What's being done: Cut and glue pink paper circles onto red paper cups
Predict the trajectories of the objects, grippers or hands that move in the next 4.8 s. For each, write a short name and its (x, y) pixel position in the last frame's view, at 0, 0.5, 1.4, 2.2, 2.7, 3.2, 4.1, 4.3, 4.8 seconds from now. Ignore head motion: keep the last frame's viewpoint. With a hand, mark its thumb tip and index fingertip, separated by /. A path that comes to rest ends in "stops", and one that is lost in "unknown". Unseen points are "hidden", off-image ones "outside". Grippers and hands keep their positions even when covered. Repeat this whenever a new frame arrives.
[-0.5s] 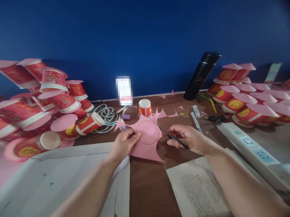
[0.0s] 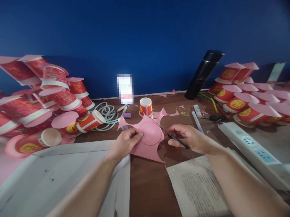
pink paper with traced circle: (148, 136) (148, 136) (148, 137) (149, 139) (150, 141) (150, 141) stops
black-handled scissors: (172, 136) (172, 136) (173, 137) (175, 138) (174, 139) (175, 139) (176, 140) stops
left hand: (144, 133)/(137, 141) (144, 133)/(137, 141) (144, 133)/(137, 141) (144, 134)/(138, 142) (146, 137)/(139, 144) stops
right hand: (168, 142)/(166, 138) (168, 142)/(166, 137) (169, 143)/(168, 139) (171, 145)/(170, 141) (171, 146)/(168, 140) (171, 146)/(168, 140) (173, 146)/(171, 142) (173, 147)/(172, 143) (174, 148)/(173, 143)

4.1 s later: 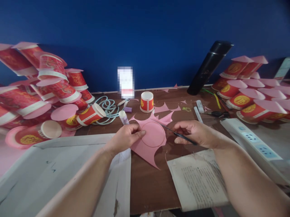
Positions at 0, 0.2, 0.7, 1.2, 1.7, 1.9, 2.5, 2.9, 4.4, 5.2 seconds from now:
pink paper with traced circle: (151, 136) (151, 136) (152, 137) (153, 142) (153, 142) (153, 142) (154, 137) (155, 114) (148, 118) (148, 118)
black-handled scissors: (178, 134) (178, 135) (178, 135) (177, 136) (178, 136) (178, 136) (179, 133) (182, 121) (176, 125) (177, 125)
left hand: (146, 131)/(142, 137) (146, 131)/(142, 137) (147, 132)/(141, 138) (149, 135)/(140, 141) (149, 135)/(140, 140) (149, 135)/(140, 140) (149, 132)/(144, 137) (141, 123)/(148, 119) (142, 124)/(143, 122) (142, 123)/(143, 121)
right hand: (174, 140)/(172, 136) (175, 141)/(174, 137) (176, 142)/(174, 138) (174, 143)/(167, 136) (175, 144)/(170, 137) (175, 144)/(170, 137) (176, 140)/(172, 134) (177, 125)/(174, 121) (171, 131)/(167, 125) (172, 131)/(170, 126)

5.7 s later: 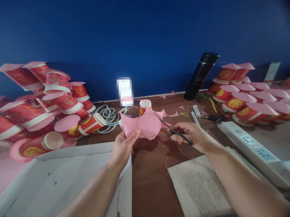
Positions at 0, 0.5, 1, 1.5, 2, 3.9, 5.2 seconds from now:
pink paper with traced circle: (146, 125) (146, 125) (144, 125) (147, 127) (146, 127) (141, 127) (139, 130)
black-handled scissors: (175, 131) (175, 132) (175, 133) (175, 133) (175, 133) (168, 136) (167, 138)
left hand: (140, 130)/(141, 129) (140, 130)/(140, 130) (137, 129)/(137, 130) (140, 130)/(139, 130) (139, 130)/(139, 129) (144, 132)/(141, 142) (142, 132)/(140, 141)
right hand: (170, 139)/(168, 132) (170, 138)/(168, 132) (171, 141)/(168, 134) (170, 140)/(167, 134) (170, 139)/(168, 134) (163, 144)/(161, 136) (162, 145)/(161, 139)

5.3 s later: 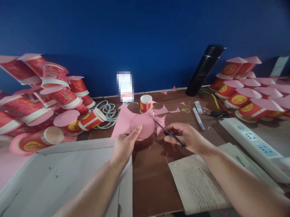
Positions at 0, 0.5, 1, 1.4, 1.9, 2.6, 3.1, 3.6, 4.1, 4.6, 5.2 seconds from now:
left hand: (142, 127)/(140, 136) (142, 126)/(141, 135) (142, 125)/(142, 127) (144, 127)/(142, 130) (145, 129)/(143, 132) (144, 129)/(142, 135) (143, 127)/(143, 132) (146, 131)/(141, 140) (146, 129)/(142, 138) (145, 129)/(143, 135) (144, 126)/(143, 123)
right hand: (163, 140)/(161, 135) (164, 140)/(160, 133) (165, 141)/(161, 133) (167, 141)/(161, 133) (167, 140)/(161, 133) (167, 140)/(163, 134) (168, 140)/(164, 134) (168, 140)/(165, 135) (168, 141)/(166, 135) (168, 140)/(163, 133) (168, 137)/(167, 132)

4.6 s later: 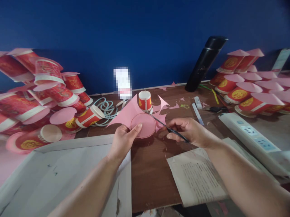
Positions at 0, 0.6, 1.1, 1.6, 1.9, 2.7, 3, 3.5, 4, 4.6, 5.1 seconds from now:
black-handled scissors: (171, 130) (171, 126) (168, 127) (163, 133) (162, 132) (161, 132) (161, 132) (162, 132) stops
left hand: (143, 125)/(142, 131) (142, 123)/(141, 120) (140, 123)/(140, 120) (139, 122)/(141, 120) (139, 122)/(142, 120) (141, 124)/(144, 122) (142, 125)/(145, 122) stops
right hand: (166, 136)/(162, 130) (167, 133)/(166, 128) (163, 133)/(162, 130) (159, 135)/(155, 133) (157, 138)/(153, 133) (156, 138)/(153, 133) (155, 137)/(152, 133) (156, 137)/(153, 133) stops

